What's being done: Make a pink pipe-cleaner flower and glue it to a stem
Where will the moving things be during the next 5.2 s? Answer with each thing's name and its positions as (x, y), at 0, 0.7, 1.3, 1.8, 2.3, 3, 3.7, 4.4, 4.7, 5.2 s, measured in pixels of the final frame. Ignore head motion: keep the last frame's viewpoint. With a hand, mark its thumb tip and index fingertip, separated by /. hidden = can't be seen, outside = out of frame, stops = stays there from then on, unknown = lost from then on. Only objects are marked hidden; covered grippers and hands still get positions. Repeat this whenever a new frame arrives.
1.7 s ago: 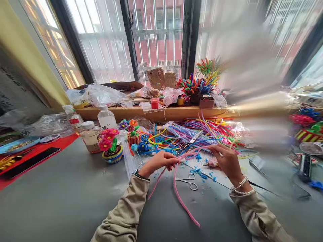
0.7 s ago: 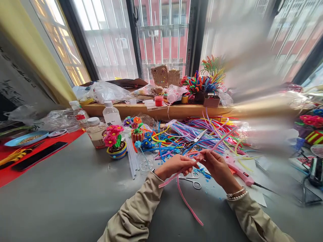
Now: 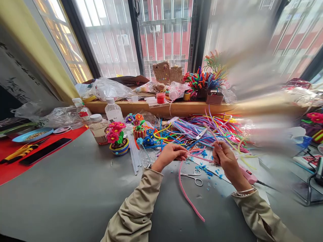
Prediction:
pink pipe cleaner: (200, 158) (194, 151) (194, 150) (192, 149) (193, 155) (191, 154) (190, 150) stops
left hand: (189, 152)/(188, 153) (188, 148)/(187, 148) (186, 145)/(182, 147) (183, 143)/(180, 145) (183, 145)/(181, 147) (182, 148)/(181, 148) (178, 145)/(176, 145) (176, 142)/(174, 142) stops
right hand: (214, 146)/(209, 146) (203, 154)/(199, 155) (204, 154)/(199, 151) (199, 160)/(197, 146) (196, 163)/(197, 150) (198, 160)/(203, 164) (206, 152)/(205, 147) (210, 151)/(207, 147) (208, 155)/(205, 147) (210, 157)/(207, 154)

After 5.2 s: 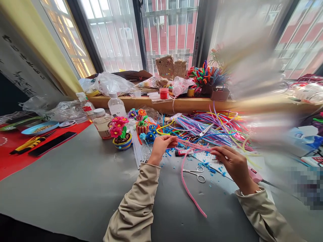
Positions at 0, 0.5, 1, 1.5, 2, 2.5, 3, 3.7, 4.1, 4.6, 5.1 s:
pink pipe cleaner: (194, 146) (194, 145) (201, 150) (200, 151) (204, 155) (206, 153) (207, 155) (203, 159) (208, 155) (206, 152) (188, 132)
left hand: (178, 137)/(177, 138) (178, 137)/(178, 139) (201, 157)/(203, 151) (195, 155)/(197, 159) (201, 159)/(195, 168) (201, 158)/(199, 163) (204, 168)/(203, 172) (198, 163)/(198, 168) (201, 162)/(200, 168) (202, 160)/(199, 166) (186, 141)/(186, 147)
right hand: (214, 153)/(210, 151) (214, 151)/(211, 151) (208, 155)/(205, 154) (208, 154)/(206, 154) (212, 151)/(211, 152) (219, 146)/(219, 144) (218, 146)/(219, 143) (212, 154)/(214, 159) (222, 147)/(222, 154) (222, 144)/(218, 147) (250, 153)/(247, 154)

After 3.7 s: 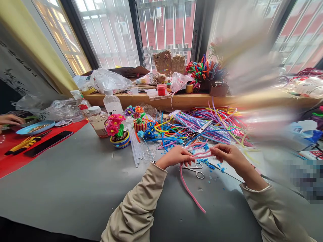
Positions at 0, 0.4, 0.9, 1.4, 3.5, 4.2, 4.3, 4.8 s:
pink pipe cleaner: (202, 155) (206, 151) (205, 148) (186, 128) (191, 150) (183, 133) (180, 130) (180, 130)
large black-handled scissors: (200, 130) (200, 130) (200, 130) (200, 130) (185, 135) (200, 123) (201, 125) (193, 130)
left hand: (197, 160)/(196, 164) (200, 159)/(198, 165) (200, 157)/(198, 163) (184, 138)/(184, 144) (188, 168)/(186, 159) (183, 143)/(176, 148) (182, 140)/(176, 147) (185, 138)/(185, 144)
right hand: (211, 151)/(212, 155) (221, 143)/(220, 150) (220, 140)/(216, 143) (249, 148)/(245, 149) (181, 131)/(181, 131) (198, 126)/(204, 131) (197, 128)/(204, 133) (184, 149)/(192, 151)

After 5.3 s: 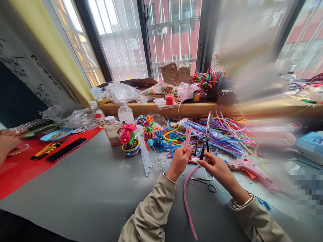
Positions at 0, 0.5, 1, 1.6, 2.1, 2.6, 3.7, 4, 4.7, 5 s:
pink pipe cleaner: (188, 138) (193, 144) (190, 139) (187, 138) (190, 141) (197, 144) (199, 144) (200, 144) (205, 145) (202, 144)
large black-handled scissors: (206, 138) (207, 142) (216, 150) (215, 159) (214, 163) (220, 159) (219, 163) (220, 163) (225, 160) (223, 161)
left hand: (193, 147)/(192, 154) (199, 153)/(197, 161) (190, 143)/(196, 153) (188, 142)/(189, 153) (190, 145)/(192, 155) (196, 150)/(195, 162) (196, 150)/(200, 157) (196, 151)/(200, 156) (199, 154)/(202, 162) (198, 152)/(200, 161)
right hand: (198, 161)/(199, 162) (203, 154)/(200, 155) (215, 155)/(211, 156) (252, 179)/(220, 180) (248, 179)/(222, 183) (240, 172)/(226, 177) (244, 197)/(221, 187) (250, 195)/(224, 187) (248, 190)/(237, 193) (248, 190)/(235, 194)

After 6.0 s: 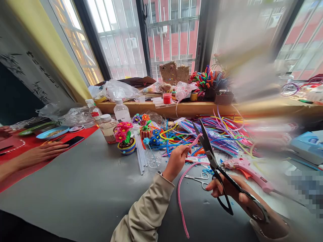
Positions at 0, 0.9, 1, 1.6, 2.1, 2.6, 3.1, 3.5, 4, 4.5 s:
pink pipe cleaner: (195, 141) (197, 142) (196, 142) (198, 147) (187, 142) hidden hidden hidden hidden hidden
pink pipe cleaner: (179, 188) (179, 188) (179, 188) (179, 188) (179, 188) (175, 179) (178, 175) (187, 157) (192, 154) (198, 156)
large black-handled scissors: (212, 160) (215, 157) (214, 158) (213, 157) (226, 149) (222, 150) (190, 133) stops
left hand: (188, 148)/(191, 155) (190, 148)/(192, 157) (190, 148)/(192, 156) (192, 151)/(193, 159) (184, 146)/(181, 138) (186, 169)/(187, 168) (189, 166)/(190, 165) (187, 155)/(189, 156) (194, 152)/(193, 154) (200, 158)/(198, 161)
right hand: (240, 196)/(222, 194) (232, 189)/(227, 192) (231, 190)/(225, 194) (226, 183)/(227, 192) (231, 173)/(228, 177) (221, 165)/(223, 169) (194, 130)/(192, 133) (230, 144)/(222, 147) (198, 159)/(193, 155) (204, 154)/(199, 155)

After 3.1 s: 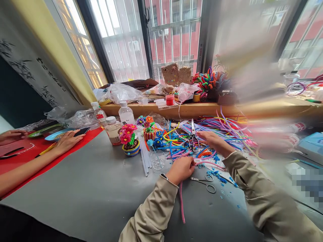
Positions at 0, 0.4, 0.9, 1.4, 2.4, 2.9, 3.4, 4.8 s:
pink pipe cleaner: (183, 177) (191, 159) (196, 155) (203, 158) (199, 201) stops
left hand: (193, 167)/(194, 167) (191, 156)/(193, 157) (199, 153)/(197, 155) (204, 159)/(202, 163) (199, 154)/(199, 157) (203, 158)/(200, 162) (205, 160)/(200, 163) (203, 158)/(199, 161)
right hand: (197, 131)/(195, 135) (235, 146)/(226, 149) (202, 160)/(197, 156) (208, 155)/(203, 156) (198, 168)/(198, 177) (216, 157)/(215, 154) stops

